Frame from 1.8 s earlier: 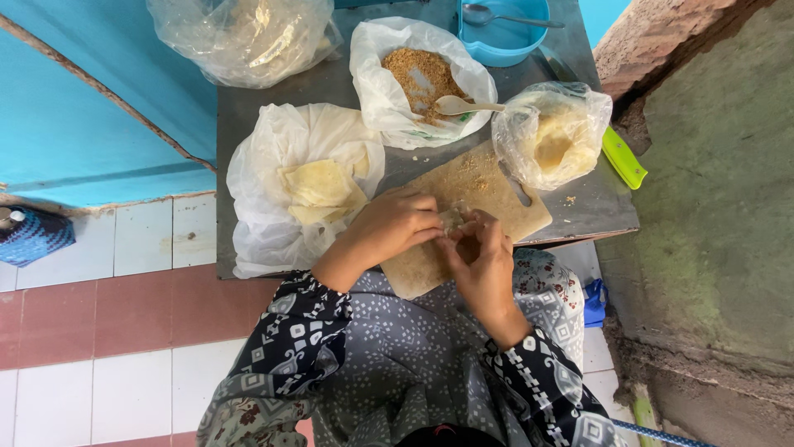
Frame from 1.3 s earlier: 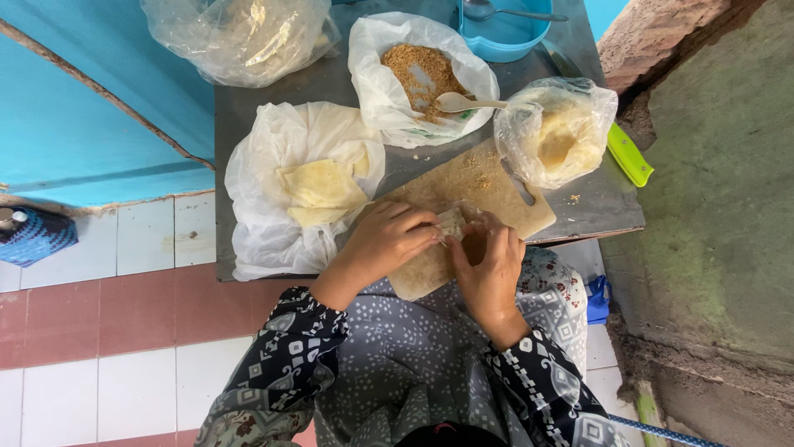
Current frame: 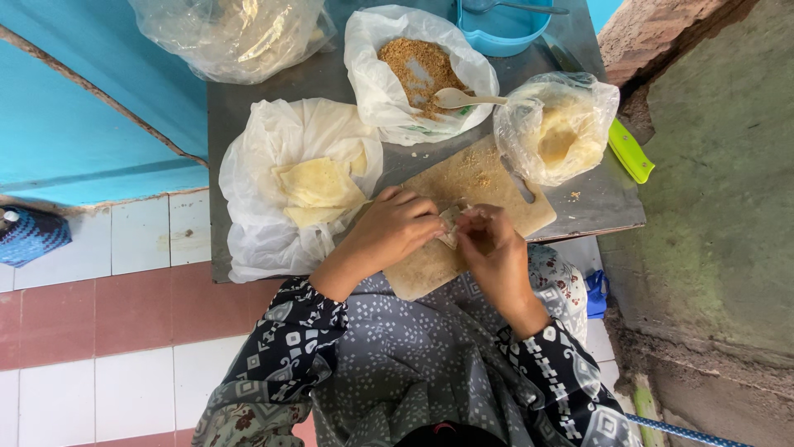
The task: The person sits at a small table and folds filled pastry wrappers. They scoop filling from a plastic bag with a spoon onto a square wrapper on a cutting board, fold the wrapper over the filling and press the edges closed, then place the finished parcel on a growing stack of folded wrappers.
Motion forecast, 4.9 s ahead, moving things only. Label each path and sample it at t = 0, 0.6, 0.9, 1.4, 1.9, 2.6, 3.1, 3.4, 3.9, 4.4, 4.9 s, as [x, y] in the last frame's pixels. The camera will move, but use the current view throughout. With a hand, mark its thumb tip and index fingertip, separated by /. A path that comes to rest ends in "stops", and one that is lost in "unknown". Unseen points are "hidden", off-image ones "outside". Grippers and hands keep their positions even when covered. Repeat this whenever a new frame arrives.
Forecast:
pale pastry wrapper: [450, 226] [453, 220] [455, 218] [439, 224] [444, 224] [449, 223] [451, 215] [446, 211] [416, 158] hidden hidden
left hand: [439, 235]/[437, 230] [433, 241]/[440, 232] [442, 235]/[439, 226] [429, 243]/[423, 233] [433, 228]/[426, 226] [429, 245]/[433, 219] [431, 239]/[438, 200] [356, 206]/[335, 157] [222, 201]/[194, 185] [291, 186]/[286, 177] [316, 186]/[305, 176]
right hand: [460, 233]/[470, 211] [455, 240]/[466, 222] [454, 232]/[468, 207] [443, 243]/[449, 228] [452, 231]/[469, 202] [461, 234]/[465, 210] [462, 240]/[467, 202] [458, 230]/[466, 190] [423, 155]/[416, 106] unknown

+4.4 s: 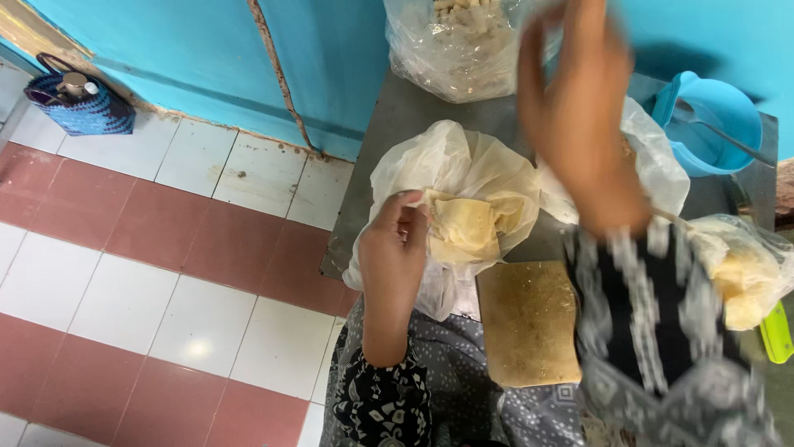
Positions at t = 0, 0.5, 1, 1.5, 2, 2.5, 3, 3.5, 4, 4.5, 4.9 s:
pale pastry wrapper: hidden [506, 206] [546, 300] [551, 302] [544, 306] [547, 318] [559, 318] [567, 321] [567, 321] [574, 327] [574, 327]
cream plastic spoon: [632, 202] [632, 202] [632, 202] [632, 202] [632, 202] [632, 202] [632, 202] [628, 183] [595, 184] [602, 178] [601, 158]
left hand: [422, 208]/[417, 196] [438, 215]/[436, 202] [517, 291]/[512, 259] [517, 294]/[511, 288] [511, 297]/[504, 278] [527, 308]/[519, 299] [528, 311]/[519, 303] [535, 327]/[522, 325] [537, 327]/[533, 324] [552, 287]/[556, 269] [516, 189]/[514, 185]

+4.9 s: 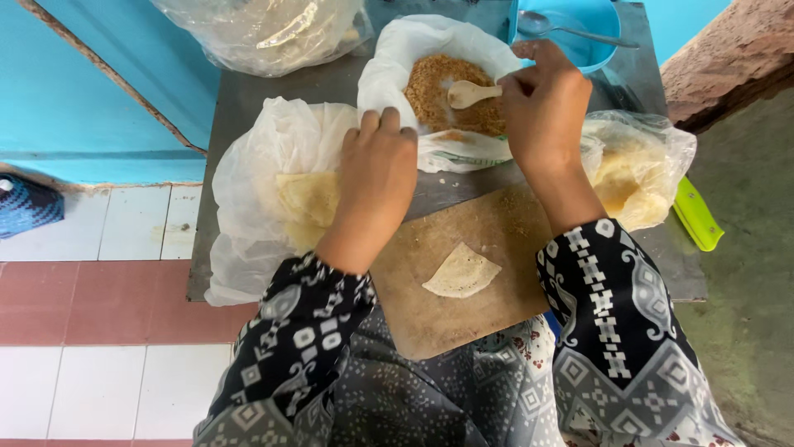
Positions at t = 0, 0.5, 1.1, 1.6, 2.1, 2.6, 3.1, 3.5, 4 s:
cream plastic spoon: [478, 93] [472, 97] [502, 266] [503, 278] [491, 268] [492, 121] [478, 125] stops
left hand: [406, 151]/[407, 149] [411, 200]/[409, 177] [437, 271]/[423, 269] [446, 264]/[434, 261] [452, 266]/[445, 253] [450, 265]/[447, 255] [452, 277]/[448, 264] [452, 283]/[459, 265] [453, 280]/[456, 262]
right hand: [513, 82]/[517, 53] [520, 86]/[538, 67] [556, 257]/[567, 234] [527, 298]/[532, 279] [534, 318]/[533, 295] [529, 131]/[546, 99] [492, 260]/[507, 213] [486, 251]/[496, 200] [474, 268]/[466, 224]

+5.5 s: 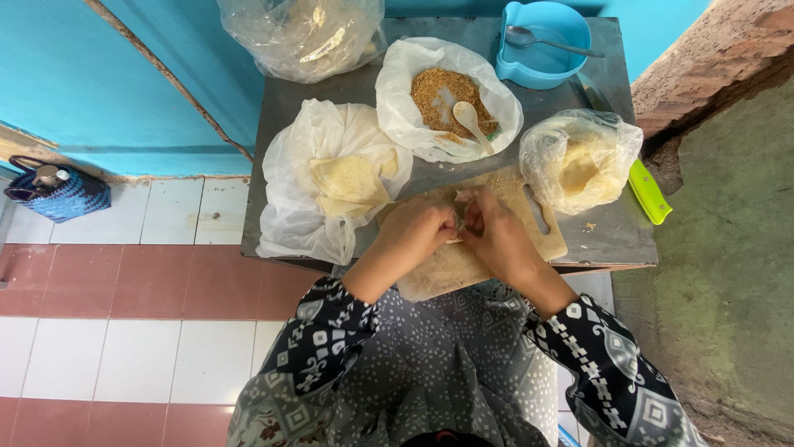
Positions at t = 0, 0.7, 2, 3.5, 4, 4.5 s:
pale pastry wrapper: [457, 227] [453, 226] [451, 225] [446, 215] [421, 157] hidden
left hand: [450, 233]/[447, 228] [451, 232]/[441, 233] [443, 221]/[436, 218] [417, 223]/[415, 191] [315, 174]/[299, 168] [326, 186]/[325, 181]
right hand: [461, 231]/[467, 201] [460, 232]/[468, 204] [461, 216]/[467, 195] [455, 224]/[454, 185] [427, 160]/[432, 105] [317, 45]/[312, 21]

